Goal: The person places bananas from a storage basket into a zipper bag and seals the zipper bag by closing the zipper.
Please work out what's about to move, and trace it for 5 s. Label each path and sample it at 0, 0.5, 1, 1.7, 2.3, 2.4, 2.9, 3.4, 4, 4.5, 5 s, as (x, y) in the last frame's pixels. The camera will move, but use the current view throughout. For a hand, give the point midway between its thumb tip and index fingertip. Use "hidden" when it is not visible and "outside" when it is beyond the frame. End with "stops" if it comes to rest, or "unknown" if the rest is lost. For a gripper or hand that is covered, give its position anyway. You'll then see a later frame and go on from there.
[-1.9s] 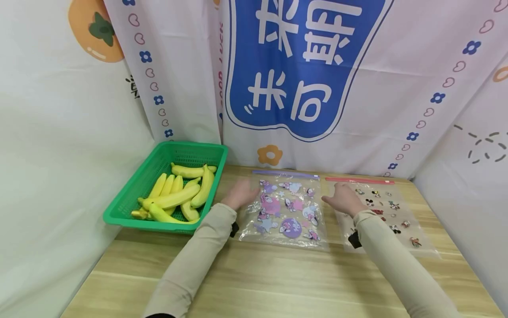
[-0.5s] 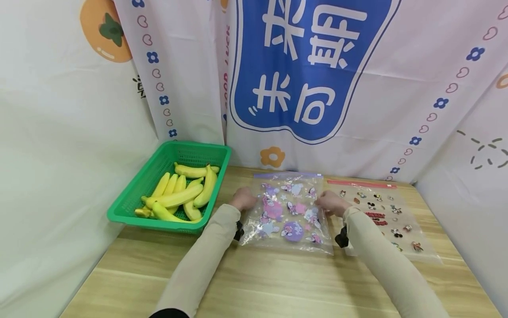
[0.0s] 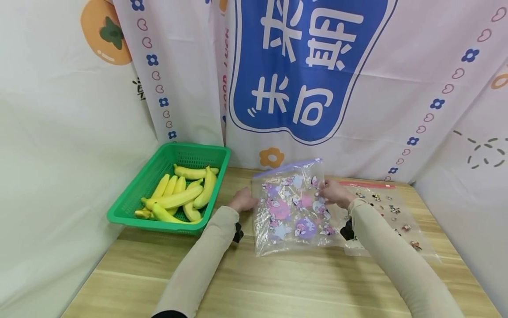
clear zipper bag with purple cartoon print: (292, 208) (298, 210) (304, 212) (306, 208) (305, 211) (304, 211) (300, 216) (301, 219) (303, 219) stops
left hand: (247, 199) (247, 190) (255, 191) (265, 210) (269, 209) (270, 209) (272, 209) (274, 211) (278, 204) (280, 204) (274, 207)
right hand: (310, 192) (310, 180) (310, 179) (308, 171) (300, 170) (295, 175) (274, 182) (279, 184) stops

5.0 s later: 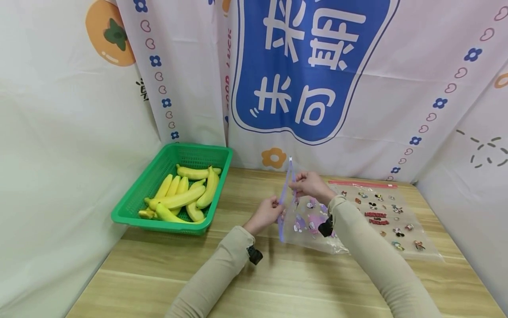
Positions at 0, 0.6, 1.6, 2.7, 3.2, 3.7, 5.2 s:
clear zipper bag with purple cartoon print: (308, 217) (307, 216) (308, 208) stops
left hand: (277, 207) (274, 204) (271, 197) (261, 198) (258, 196) (257, 197) (249, 165)
right hand: (285, 185) (286, 185) (292, 184) (304, 181) (310, 179) (313, 180) (297, 184)

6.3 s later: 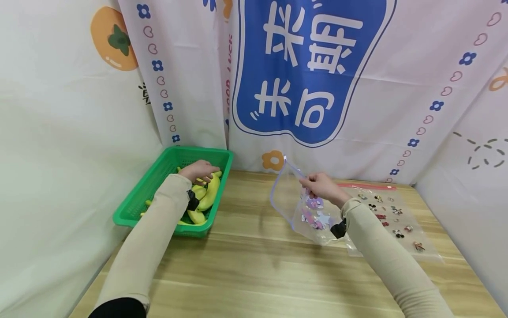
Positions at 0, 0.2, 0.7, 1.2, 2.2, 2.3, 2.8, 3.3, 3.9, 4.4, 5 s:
yellow banana: hidden hidden hidden (198, 194) (196, 191) (196, 190) (197, 183) (196, 171) (204, 167) (216, 164) (232, 161)
left hand: (210, 169) (206, 173) (197, 182) (196, 191) (197, 178) (198, 176) (196, 164) (193, 151) (198, 144) (206, 139) (222, 137)

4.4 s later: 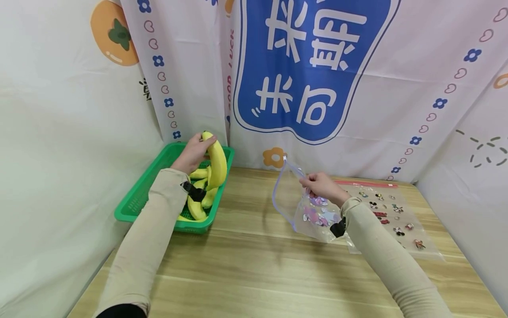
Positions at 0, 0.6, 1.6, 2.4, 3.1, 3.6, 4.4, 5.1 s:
yellow banana: (217, 161) (233, 158) (271, 171) (280, 188) (285, 193) (286, 197) (298, 215) (298, 215)
left hand: (207, 136) (223, 134) (250, 147) (262, 167) (265, 181) (268, 187) (273, 200) (248, 172)
right hand: (295, 186) (295, 185) (295, 187) (296, 184) (296, 181) (295, 178) stops

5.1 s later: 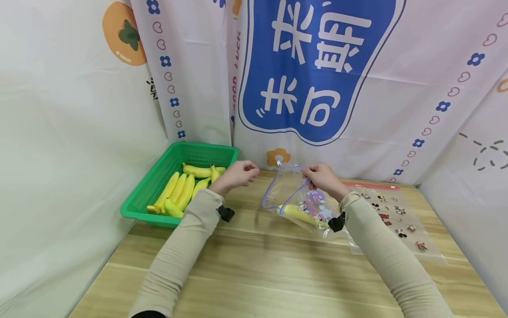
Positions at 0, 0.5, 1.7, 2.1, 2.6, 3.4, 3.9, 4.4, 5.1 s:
yellow banana: (215, 177) (215, 177) (215, 177) (217, 185) (218, 185) (217, 187) (216, 188) stops
left hand: (252, 171) (230, 162) (208, 169) (210, 172) (211, 173) (213, 175) (215, 177) (215, 175) (212, 173)

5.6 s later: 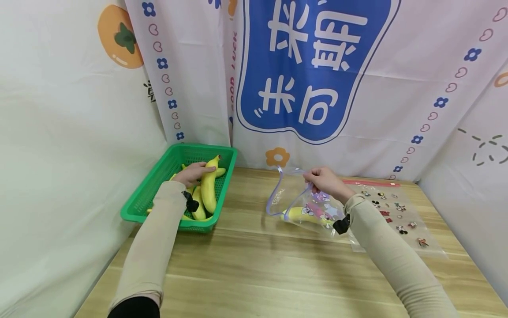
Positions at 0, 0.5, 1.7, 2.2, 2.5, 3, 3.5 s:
yellow banana: (208, 185) (203, 177) (209, 168) (231, 175) (245, 182) (264, 191) (274, 198)
left hand: (208, 168) (201, 161) (198, 146) (218, 156) (234, 164) (252, 175) (262, 182)

